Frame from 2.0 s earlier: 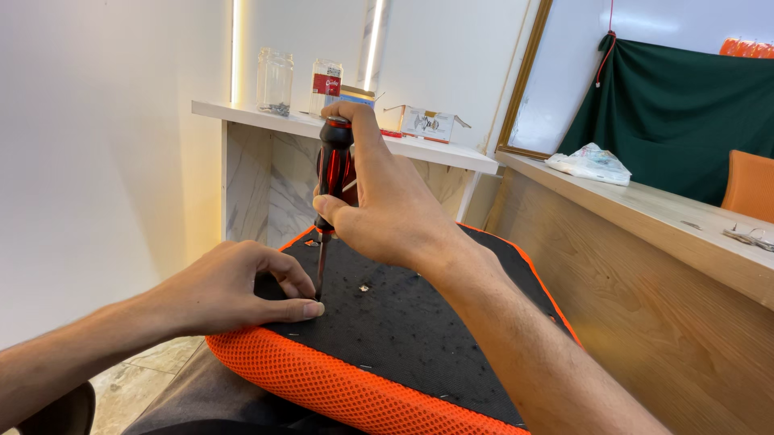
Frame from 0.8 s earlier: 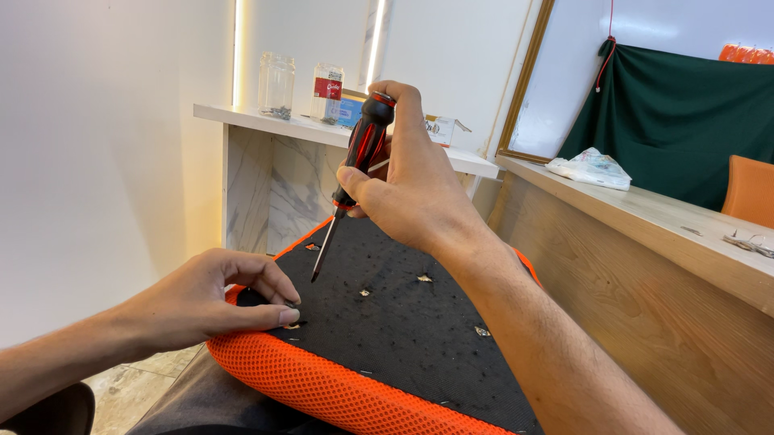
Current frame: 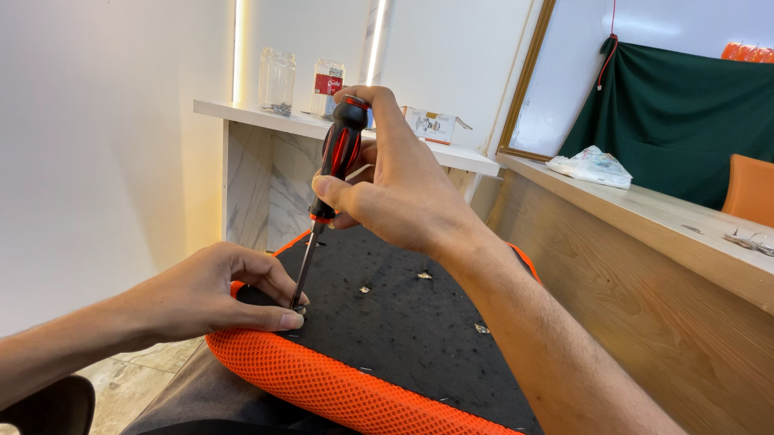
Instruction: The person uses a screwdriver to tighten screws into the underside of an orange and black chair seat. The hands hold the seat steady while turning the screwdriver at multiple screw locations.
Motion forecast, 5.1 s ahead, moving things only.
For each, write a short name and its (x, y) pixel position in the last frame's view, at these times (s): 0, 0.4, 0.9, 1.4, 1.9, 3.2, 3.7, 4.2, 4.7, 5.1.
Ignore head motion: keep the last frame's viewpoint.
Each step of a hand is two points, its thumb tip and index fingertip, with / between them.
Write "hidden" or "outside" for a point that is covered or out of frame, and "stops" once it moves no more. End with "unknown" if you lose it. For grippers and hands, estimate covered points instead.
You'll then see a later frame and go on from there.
red and black screwdriver: (329, 187) (323, 185) (322, 184) (324, 185) (321, 186) (317, 183) (316, 185) (315, 186) (310, 183) (322, 187)
left hand: (292, 323)/(293, 313) (295, 313)/(285, 312) (303, 311)/(300, 306) (302, 315)/(298, 307) (315, 315)/(301, 314) (299, 311)/(303, 303) (284, 316)/(306, 287) (284, 317)/(299, 286) (293, 303)/(305, 306) (300, 311)/(294, 311)
right hand: (323, 183)/(344, 92) (313, 185)/(335, 90) (297, 187)/(323, 87) (315, 188)/(328, 83) (304, 187)/(322, 81) (296, 190)/(328, 94) (295, 195)/(322, 85) (291, 197)/(320, 87) (273, 197)/(300, 83) (307, 197)/(330, 93)

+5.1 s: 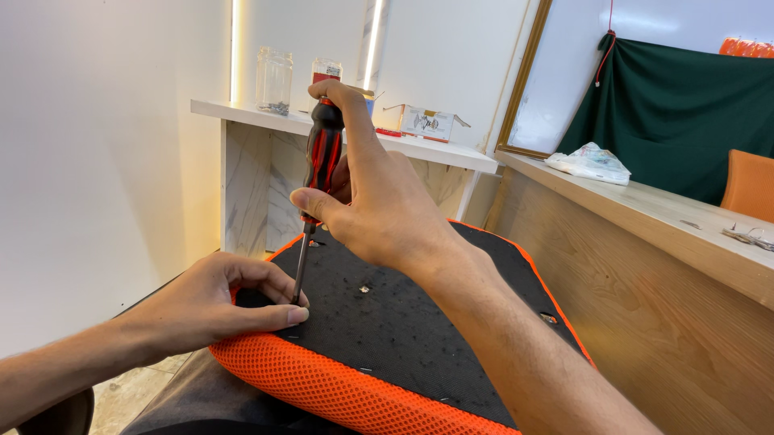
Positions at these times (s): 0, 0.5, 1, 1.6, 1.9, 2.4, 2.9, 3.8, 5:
left hand: (297, 312)/(291, 313) (303, 314)/(282, 325) (299, 319)/(285, 318) (297, 331)/(290, 324) (302, 325)/(298, 326) (303, 326)/(297, 327) (307, 317)/(314, 315) (266, 305)/(297, 286) (291, 297)/(313, 288)
right hand: (302, 199)/(324, 95) (280, 210)/(306, 103) (279, 205)/(301, 90) (298, 199)/(328, 91) (285, 205)/(313, 91) (288, 188)/(331, 97) (295, 193)/(329, 91) (308, 185)/(343, 99) (316, 191)/(339, 92)

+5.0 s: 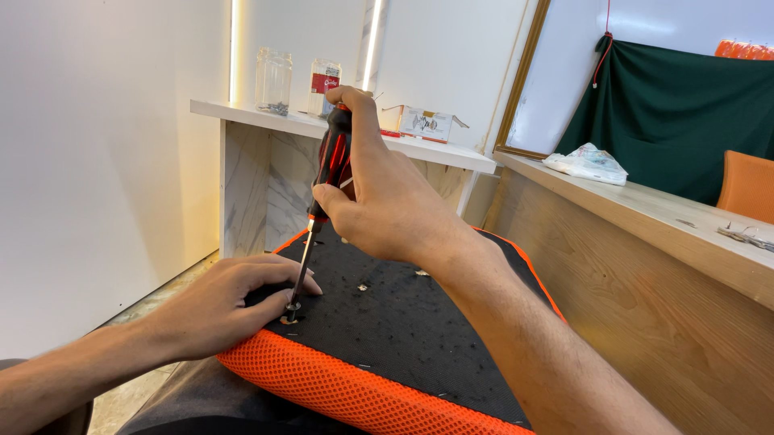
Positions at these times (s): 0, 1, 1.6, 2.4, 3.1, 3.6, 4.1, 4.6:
right hand: (317, 189)/(341, 90) (310, 173)/(347, 75) (314, 181)/(362, 96) (317, 169)/(347, 91) (309, 186)/(345, 93) (306, 191)/(346, 98) (301, 190)/(332, 89) (323, 181)/(347, 104)

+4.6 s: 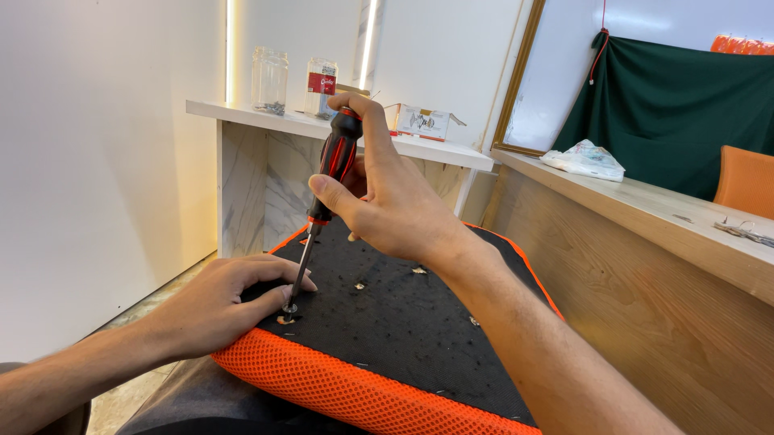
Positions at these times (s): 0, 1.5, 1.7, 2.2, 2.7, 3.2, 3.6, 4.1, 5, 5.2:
right hand: (320, 184)/(343, 108) (292, 183)/(321, 99) (298, 183)/(317, 96) (307, 183)/(330, 108) (306, 182)/(323, 100) (305, 185)/(336, 95) (306, 185)/(334, 100) (310, 185)/(324, 106) (297, 185)/(331, 107) (311, 189)/(337, 101)

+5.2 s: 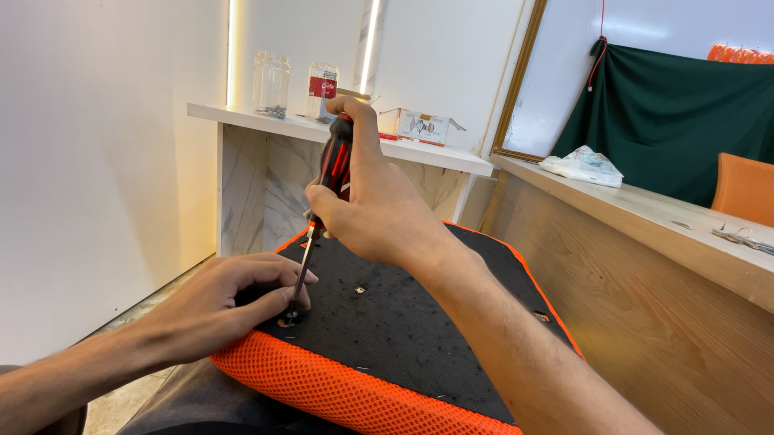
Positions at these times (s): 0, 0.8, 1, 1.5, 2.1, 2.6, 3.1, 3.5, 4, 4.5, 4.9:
left hand: (291, 292)/(307, 291) (294, 320)/(289, 313) (297, 320)/(291, 312) (296, 322)/(287, 315) (282, 311)/(298, 312) (281, 311)/(291, 312) (272, 309)/(282, 314) (269, 284)/(282, 299) (258, 225)/(287, 229) (285, 289)/(295, 263) (296, 300)/(299, 272)
right hand: (311, 193)/(339, 105) (284, 195)/(322, 103) (319, 197)/(349, 110) (297, 191)/(325, 99) (298, 187)/(338, 104) (300, 191)/(325, 105) (290, 197)/(328, 100) (304, 196)/(343, 113) (296, 187)/(325, 107) (302, 185)/(344, 120) (307, 201)/(344, 110)

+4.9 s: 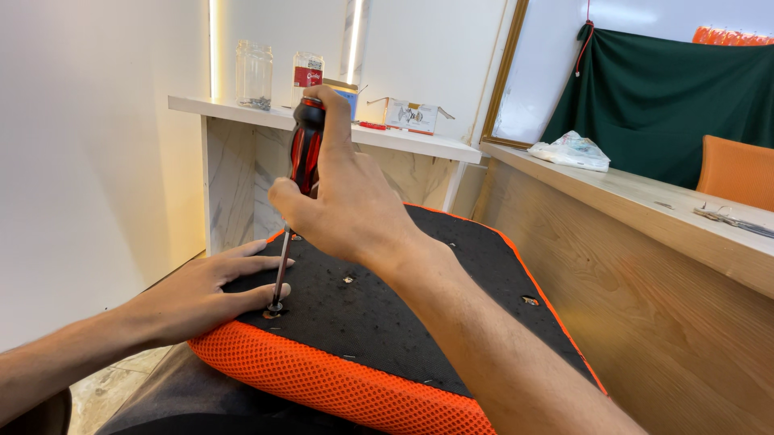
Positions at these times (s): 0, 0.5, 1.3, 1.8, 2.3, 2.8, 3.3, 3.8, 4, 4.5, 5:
right hand: (289, 190)/(324, 94) (284, 182)/(298, 85) (273, 188)/(300, 95) (285, 175)/(321, 88) (267, 177)/(289, 91) (273, 188)/(314, 108) (281, 180)/(299, 93) (268, 187)/(289, 100) (271, 174)/(303, 90) (277, 184)/(298, 97) (272, 192)/(302, 111)

